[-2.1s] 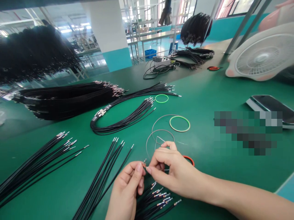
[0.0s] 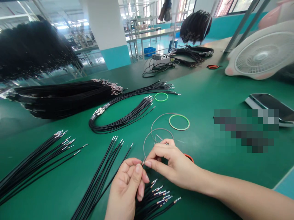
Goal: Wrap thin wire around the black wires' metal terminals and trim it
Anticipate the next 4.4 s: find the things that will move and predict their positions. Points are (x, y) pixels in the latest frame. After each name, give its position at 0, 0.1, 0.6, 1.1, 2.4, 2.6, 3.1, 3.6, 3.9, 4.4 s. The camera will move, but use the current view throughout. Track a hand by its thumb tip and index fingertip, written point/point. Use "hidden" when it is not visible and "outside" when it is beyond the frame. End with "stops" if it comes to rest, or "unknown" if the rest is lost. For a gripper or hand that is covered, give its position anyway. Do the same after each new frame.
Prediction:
orange-handled scissors: (189, 159) (189, 159) (189, 159) (189, 159) (188, 179) (198, 179) (190, 183) (189, 184) (188, 184) (190, 177)
black wire with metal terminal: (142, 166) (142, 166) (145, 172) (150, 177) (139, 184) (142, 188) (143, 195) (143, 193) stops
left hand: (144, 161)/(142, 162) (148, 163)/(144, 163) (146, 173)/(153, 174) (146, 180)/(160, 178) (156, 174)/(156, 173) (159, 181)/(159, 176) (163, 186)/(163, 184) (162, 187)/(163, 184) (162, 186)/(163, 184) (160, 183)/(161, 184)
right hand: (147, 160)/(150, 167) (147, 159)/(150, 165) (153, 155)/(161, 171) (148, 165)/(159, 173) (196, 175)/(178, 168) (201, 188)/(177, 171) (182, 195)/(185, 179) (180, 198)/(186, 181) (178, 194)/(183, 179) (191, 167)/(190, 172)

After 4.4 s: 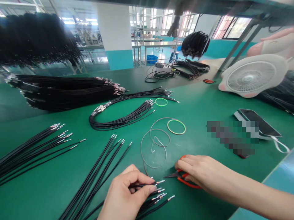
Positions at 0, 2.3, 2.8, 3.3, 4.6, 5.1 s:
thin looped wire with copper end: (154, 130) (153, 128) (154, 127) (147, 132) stops
black wire with metal terminal: (142, 185) (105, 193) (105, 193) hidden hidden hidden
black wire with metal terminal: (114, 169) (114, 169) (114, 169) (114, 169) (114, 169) (119, 165)
right hand: (184, 169)/(183, 174) (146, 158)/(135, 156) (134, 165)/(130, 163) (130, 163)/(129, 169) (128, 167)/(124, 173) (126, 175)/(124, 180)

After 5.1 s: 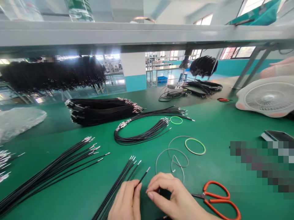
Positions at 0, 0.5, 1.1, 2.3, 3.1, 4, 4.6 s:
black wire with metal terminal: (141, 180) (147, 187) (145, 185) (154, 185) (155, 184) (151, 187) (149, 188)
left hand: (140, 188)/(140, 184) (146, 193)/(149, 187) (145, 190)/(148, 182) (146, 196)/(153, 187) (148, 198)/(155, 187) (149, 195)/(152, 182) (149, 184)/(148, 187)
right hand: (149, 191)/(147, 196) (154, 176)/(152, 180) (157, 175)/(155, 180) (152, 182)/(155, 192) (154, 183)/(156, 191) (154, 183)/(152, 191) (152, 186)/(152, 197)

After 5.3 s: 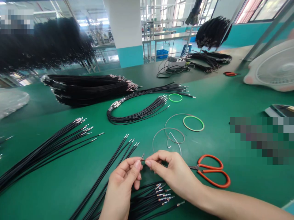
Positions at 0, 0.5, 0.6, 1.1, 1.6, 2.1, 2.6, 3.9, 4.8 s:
orange-handled scissors: (207, 170) (207, 170) (207, 170) (207, 170) (207, 170) (207, 170) (207, 170) (211, 171) (183, 174)
black wire with metal terminal: (140, 163) (141, 163) (141, 163) (143, 164) (148, 173) (151, 175) (153, 175) (149, 173) (149, 177)
left hand: (140, 159)/(140, 159) (141, 158)/(141, 159) (141, 158)/(142, 160) (145, 162)/(146, 165) (143, 173)/(150, 172) (144, 178)/(154, 175) (146, 181)/(154, 174) (159, 171)/(158, 168) (161, 173)/(159, 171)
right hand: (147, 160)/(145, 166) (148, 159)/(147, 168) (148, 159)/(148, 169) (149, 159)/(145, 164) (150, 161)/(157, 177) (149, 163)/(157, 174) (150, 165)/(157, 175) (213, 168)/(202, 162) (175, 175)/(177, 167)

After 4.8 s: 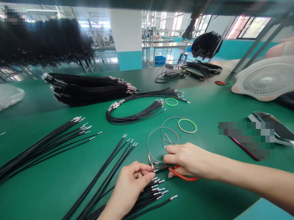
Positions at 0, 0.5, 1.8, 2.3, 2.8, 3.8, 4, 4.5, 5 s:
orange-handled scissors: (177, 170) (185, 168) (198, 164) (198, 164) (198, 164) (195, 173) (194, 171) (188, 170) (182, 175)
black wire with metal terminal: (145, 175) (146, 177) (148, 185) (149, 185) (148, 185) (147, 178) (147, 174) (144, 169) (146, 178)
left hand: (156, 171)/(155, 170) (156, 174)/(157, 175) (156, 180)/(158, 185) (157, 180)/(159, 186) (156, 179)/(158, 187) (160, 174)/(159, 177) (158, 169)/(156, 175) (153, 169)/(153, 168) (158, 174)/(158, 176)
right hand: (170, 173)/(172, 166) (183, 164)/(180, 164) (152, 171)/(162, 177) (154, 168)/(160, 176) (154, 170)/(161, 176) (197, 168)/(190, 166) (195, 166)/(186, 162) (178, 175)/(171, 159) (173, 185)/(180, 171)

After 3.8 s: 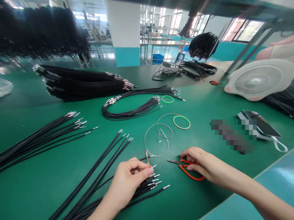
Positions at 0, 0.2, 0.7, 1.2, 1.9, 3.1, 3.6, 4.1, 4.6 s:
orange-handled scissors: (187, 166) (186, 164) (180, 162) (174, 167) (172, 168) (192, 159) stops
black wire with metal terminal: (142, 171) (142, 168) (139, 163) (141, 171) (142, 173) (141, 176) (142, 176) (143, 184) (131, 170)
left hand: (154, 167)/(153, 170) (152, 163)/(150, 168) (147, 162)/(148, 162) (152, 168)/(152, 169) (153, 171)/(152, 170) (149, 173)/(152, 176) (149, 173)/(151, 176) (153, 184)/(154, 186) (119, 154)/(118, 157)
right hand: (189, 162)/(182, 160) (187, 160)/(179, 156) (171, 167)/(165, 153) (166, 177)/(173, 164) (166, 175)/(170, 167) (156, 163)/(158, 170) (155, 176)/(156, 174) (145, 164)/(141, 165) (150, 139)/(149, 144)

